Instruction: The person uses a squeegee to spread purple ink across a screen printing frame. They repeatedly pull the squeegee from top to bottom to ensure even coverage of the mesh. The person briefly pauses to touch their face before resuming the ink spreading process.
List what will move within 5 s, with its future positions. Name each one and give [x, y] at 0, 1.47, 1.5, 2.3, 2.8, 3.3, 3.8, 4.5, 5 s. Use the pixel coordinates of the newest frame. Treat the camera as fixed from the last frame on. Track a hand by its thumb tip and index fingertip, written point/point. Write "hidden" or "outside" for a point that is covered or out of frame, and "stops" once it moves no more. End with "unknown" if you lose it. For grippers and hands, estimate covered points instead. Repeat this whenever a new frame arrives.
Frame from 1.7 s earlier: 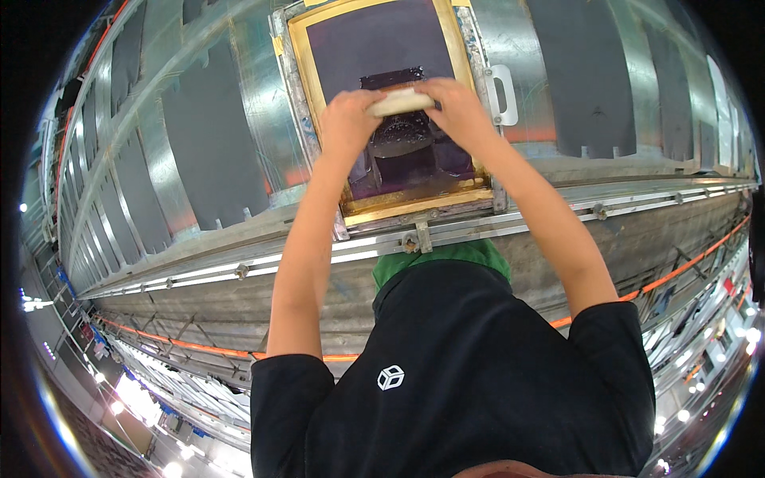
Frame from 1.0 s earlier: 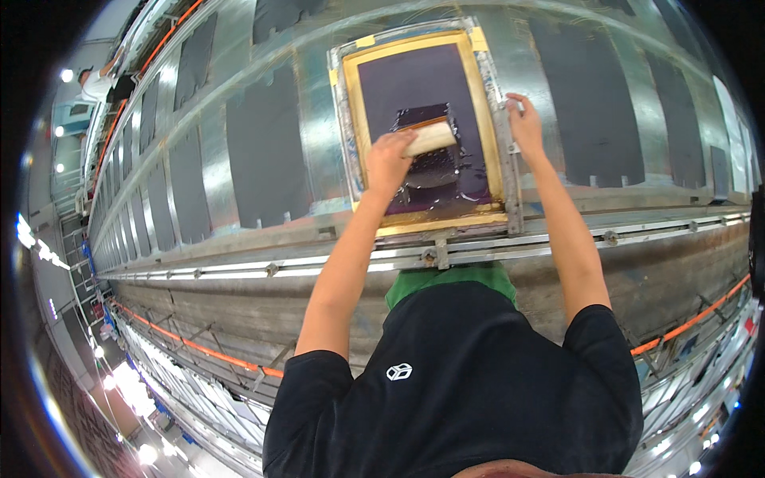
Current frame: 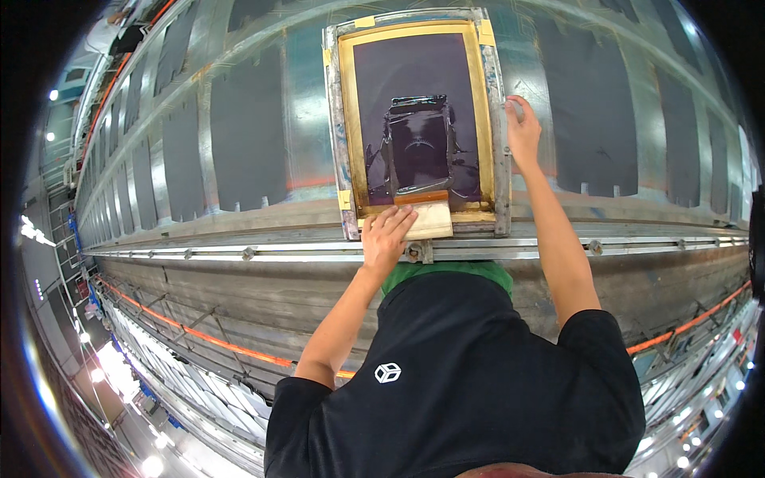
wooden-handled squeegee: [422, 219] [425, 149] [424, 136] [421, 120] [345, 198] [266, 217] [255, 152] [263, 166] [257, 150]
screen printing frame with purple mesh: [416, 122] [415, 115] [415, 115] [422, 113] [336, 126] [263, 150] stops
left hand: [403, 234]/[414, 212] [399, 157]/[411, 141] [399, 144]/[410, 127] [401, 133]/[409, 116] [330, 217]/[333, 194] [256, 232]/[256, 214] [245, 161]/[249, 146] [252, 174]/[256, 160] [249, 162]/[252, 145]
right hand: [507, 103]/[510, 98] [454, 162]/[445, 140] [454, 148]/[445, 126] [506, 101]/[513, 94] [430, 88]/[433, 87] [321, 119]/[328, 114] [269, 159]/[264, 142] [279, 172]/[272, 155] [273, 157]/[266, 142]

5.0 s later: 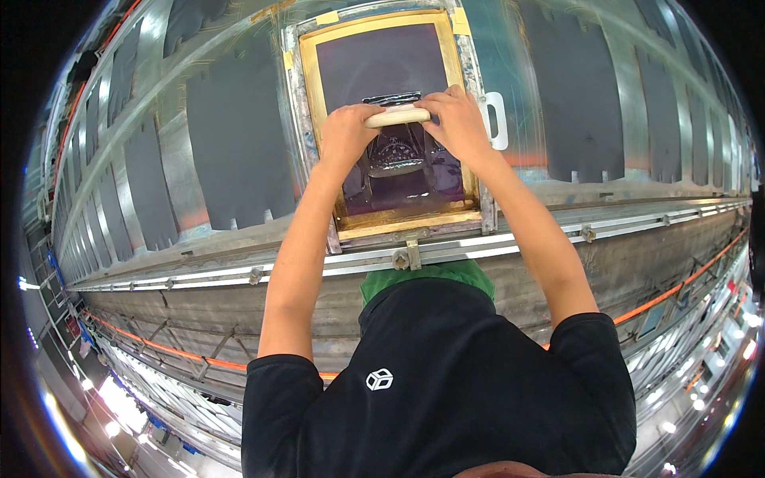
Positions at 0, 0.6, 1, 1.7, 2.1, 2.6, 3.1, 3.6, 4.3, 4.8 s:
wooden-handled squeegee: [396, 117] [387, 116] [392, 190] [274, 236] [249, 157] [255, 175] [263, 197] [271, 209] [246, 218] [181, 240]
screen printing frame with purple mesh: [392, 119] [389, 114] [385, 114] [257, 150] [248, 157] [248, 157] [248, 157] [248, 157] [224, 159] [162, 195]
left hand: [373, 133]/[381, 109] [370, 131]/[376, 112] [369, 211]/[377, 187] [264, 249]/[264, 232] [239, 167]/[241, 153] [243, 186]/[245, 169] [249, 208]/[252, 193] [257, 220]/[261, 206] [238, 235]/[236, 216] [179, 251]/[174, 237]
right hand: [429, 128]/[419, 108] [488, 104]/[498, 91] [485, 78]/[485, 72] [335, 111]/[339, 101] [266, 162]/[262, 139] [278, 181]/[264, 163] [286, 204]/[272, 186] [293, 220]/[283, 201] [292, 100]/[299, 92] [197, 165]/[198, 158]

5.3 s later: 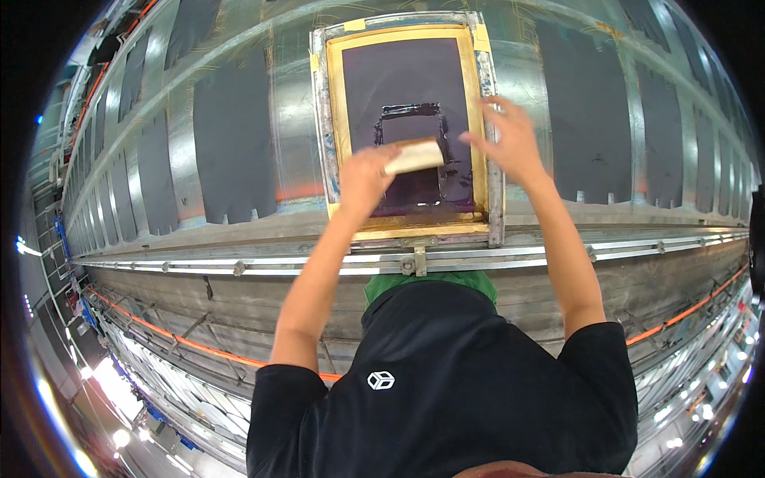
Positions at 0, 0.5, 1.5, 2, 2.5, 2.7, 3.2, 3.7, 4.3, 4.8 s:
wooden-handled squeegee: [412, 157] [421, 182] [419, 165] [418, 129] [337, 210] [275, 214] [260, 224] [254, 172] [256, 184] [252, 162]
screen printing frame with purple mesh: [406, 127] [406, 127] [406, 127] [414, 124] [323, 136] [259, 151] [252, 156] stops
left hand: [389, 173]/[399, 150] [395, 190]/[407, 171] [394, 176]/[404, 157] [394, 141]/[407, 121] [320, 229]/[324, 205] [265, 232]/[263, 212] [252, 239]/[251, 222] [244, 181]/[247, 169] [244, 194]/[248, 180] [241, 168]/[245, 156]
right hand: [470, 132]/[479, 100] [448, 194]/[440, 170] [444, 179]/[437, 158] [504, 110]/[508, 103] [426, 96]/[431, 90] [338, 113]/[347, 106] [316, 128]/[327, 116] [272, 180]/[262, 165] [273, 195]/[263, 180] [266, 168]/[260, 155]

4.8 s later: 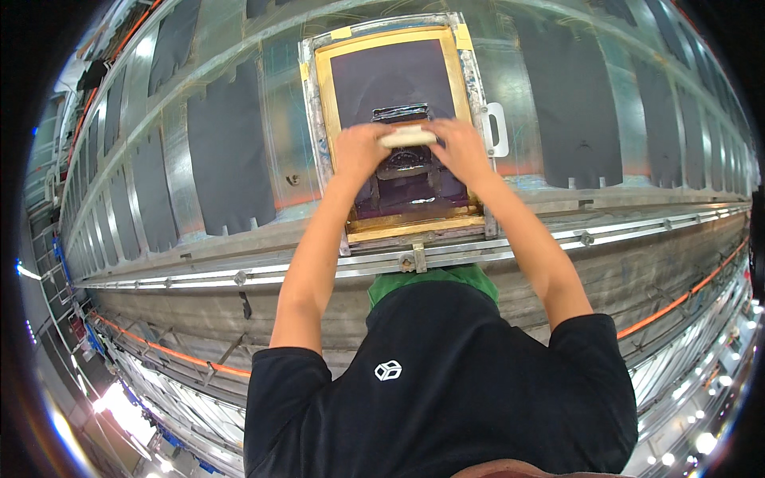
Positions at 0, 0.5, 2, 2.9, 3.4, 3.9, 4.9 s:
wooden-handled squeegee: [406, 136] [411, 190] [243, 184] [252, 206] [251, 185] [261, 220] [181, 251]
screen printing frame with purple mesh: [398, 129] [399, 126] [244, 168] [244, 168] [244, 168] [251, 165] [168, 202]
left hand: [385, 144]/[392, 129] [394, 204]/[401, 185] [232, 197]/[233, 183] [242, 217]/[243, 204] [239, 191]/[242, 178] [252, 236]/[253, 215] [180, 264]/[174, 251]
right hand: [432, 144]/[426, 128] [492, 110]/[496, 99] [271, 160]/[269, 138] [271, 218]/[261, 200] [269, 192]/[261, 176] [314, 130]/[324, 116] [191, 178]/[198, 171]

